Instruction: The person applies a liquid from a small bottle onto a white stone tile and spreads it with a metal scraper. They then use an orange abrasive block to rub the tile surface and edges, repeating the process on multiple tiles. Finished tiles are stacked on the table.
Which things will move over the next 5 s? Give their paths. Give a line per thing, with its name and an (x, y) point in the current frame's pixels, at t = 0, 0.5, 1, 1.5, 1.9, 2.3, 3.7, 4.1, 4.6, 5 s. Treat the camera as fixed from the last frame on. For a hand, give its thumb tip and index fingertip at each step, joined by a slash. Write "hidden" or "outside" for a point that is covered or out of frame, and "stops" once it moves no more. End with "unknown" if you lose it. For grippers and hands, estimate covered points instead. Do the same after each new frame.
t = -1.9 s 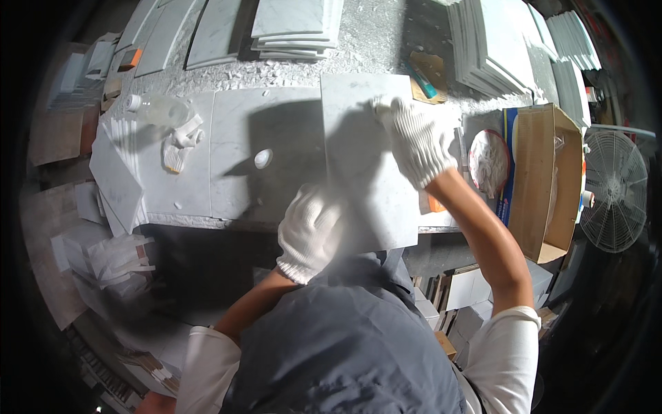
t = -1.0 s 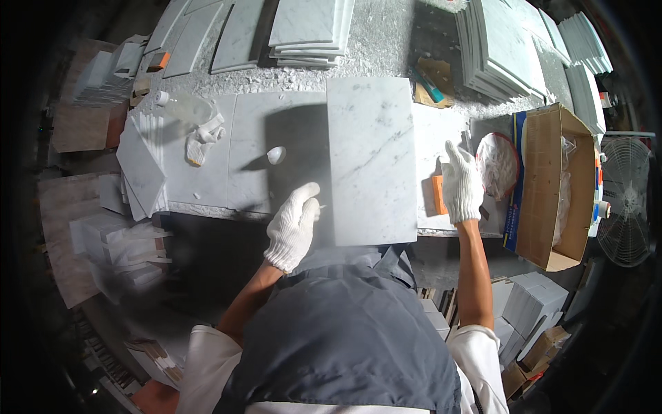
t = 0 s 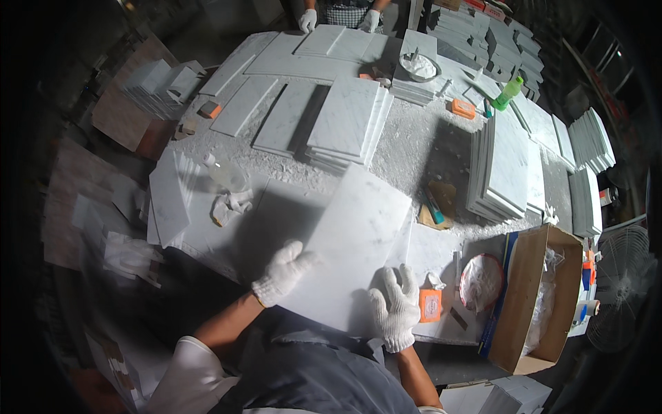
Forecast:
white marble tile with a diagonal vein: (346, 252) (293, 115) (299, 116) stops
left hand: (318, 254)/(309, 251) (269, 116)/(272, 118) (276, 111)/(277, 117) (277, 116)/(280, 118) stops
right hand: (374, 291)/(390, 272) (347, 172)/(350, 159) (340, 175)/(340, 162) (339, 178)/(340, 166) stops

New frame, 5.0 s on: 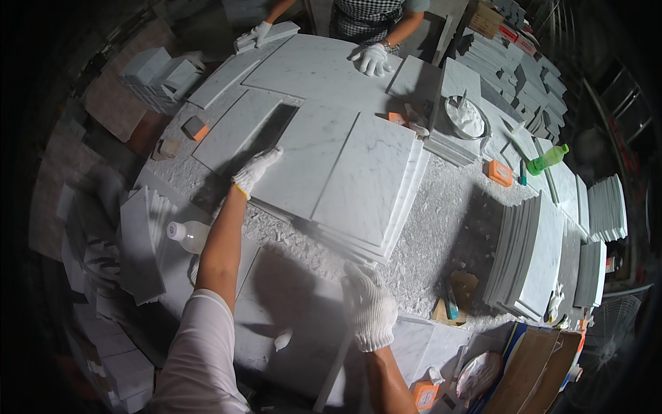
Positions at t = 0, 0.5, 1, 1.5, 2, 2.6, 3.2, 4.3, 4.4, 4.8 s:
white marble tile with a diagonal vein: (306, 158) (306, 158) (300, 156) (292, 153) stops
left hand: (277, 152)/(280, 151) (276, 153)/(280, 151) (277, 151)/(280, 150) (272, 149)/(268, 153) (259, 148)/(250, 148) (263, 79)/(258, 81) (354, 404)/(362, 394) (297, 404)/(299, 395) (296, 401)/(300, 391) (305, 395)/(308, 386)
right hand: (346, 281)/(349, 265) (345, 279)/(350, 266) (346, 280)/(348, 265) (345, 280)/(348, 264) (346, 278)/(347, 264) (347, 271)/(348, 256) (349, 273)/(354, 251) (349, 366)/(363, 332) (327, 403)/(331, 376) outside

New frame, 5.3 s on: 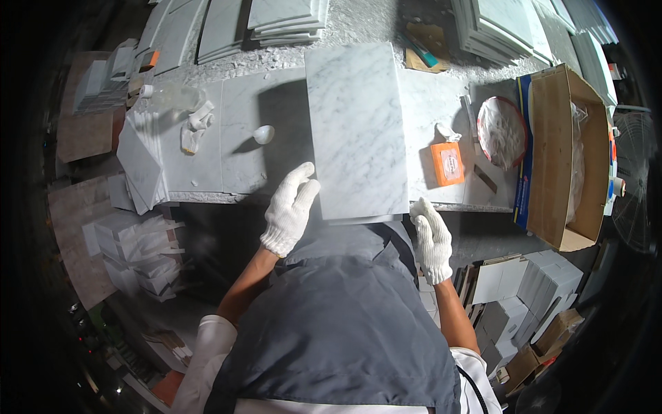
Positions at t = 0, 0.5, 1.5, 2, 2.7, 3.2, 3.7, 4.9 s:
small metal scraper: (447, 132) (447, 132) (442, 129) (432, 115) (439, 109) (390, 105) (366, 103) (438, 143)
left hand: (315, 185)/(308, 169) (316, 178)/(306, 161) (325, 176)/(311, 157) (327, 176)/(311, 158) (327, 174)/(311, 155) (328, 175)/(312, 155) (327, 177)/(312, 155) (322, 160)/(312, 139)
right hand: (419, 218)/(422, 202) (386, 234)/(387, 235) (446, 118)/(449, 113) (436, 133)/(446, 123) (443, 127)/(440, 123) (402, 135)/(396, 108) (382, 117)/(374, 104) (435, 151)/(442, 132)

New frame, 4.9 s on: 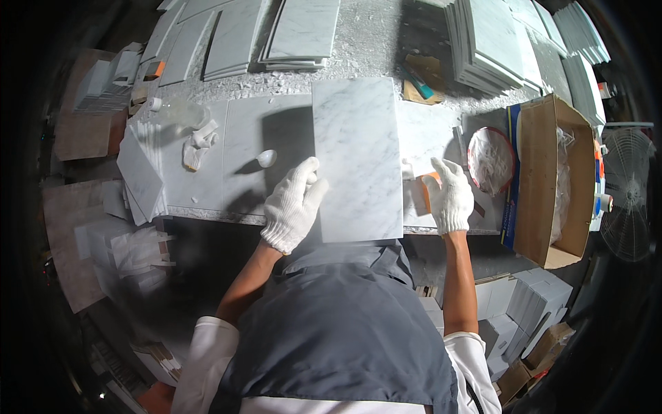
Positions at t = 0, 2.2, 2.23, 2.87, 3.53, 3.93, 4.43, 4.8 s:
white marble tile with mottled grey veins: (358, 159) (361, 157) (361, 157) (359, 160) (357, 159) (346, 162) (298, 103) (241, 37)
small metal scraper: (430, 172) (378, 159) (373, 153) (377, 131) (386, 192) (369, 215) (388, 157) (335, 136)
left hand: (323, 186)/(315, 166) (329, 201)/(314, 174) (329, 200)/(314, 174) (323, 199)/(313, 179) (326, 183)/(311, 177) (319, 183)/(306, 180) (263, 117)/(264, 116) (218, 41)/(220, 43)
right hand: (427, 179)/(434, 162) (396, 182)/(387, 163) (390, 173)/(380, 153) (389, 144)/(382, 131) (398, 208)/(389, 198) (382, 230)/(374, 220) (393, 177)/(392, 164) (350, 152)/(341, 139)

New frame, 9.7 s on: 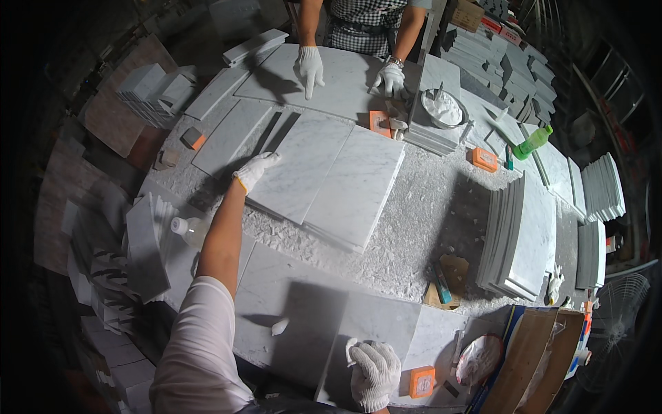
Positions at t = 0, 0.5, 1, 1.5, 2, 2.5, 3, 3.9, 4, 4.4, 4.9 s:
white marble tile with mottled grey veins: (301, 166) (300, 167) (282, 159) stops
small metal scraper: (352, 347) (352, 346) (351, 347) (351, 347) (352, 345) (386, 355) (436, 377) (432, 381) (435, 377) (389, 368) (366, 381)
left hand: (277, 157)/(281, 158) (278, 156)/(281, 158) (261, 152)/(264, 153) (260, 148)/(254, 151) (323, 136)/(318, 132) outside outside outside/(393, 410) (360, 407)/(373, 396) (332, 374)/(316, 348) (339, 369)/(316, 356)
right hand: (360, 361)/(355, 352) (360, 359)/(354, 350) (359, 362)/(354, 351) (360, 362)/(355, 349) (362, 358)/(357, 349) (384, 371)/(388, 362) (431, 394)/(439, 381) (429, 393)/(437, 381) (428, 389)/(435, 376) (386, 383)/(390, 370) (374, 392)/(376, 384)

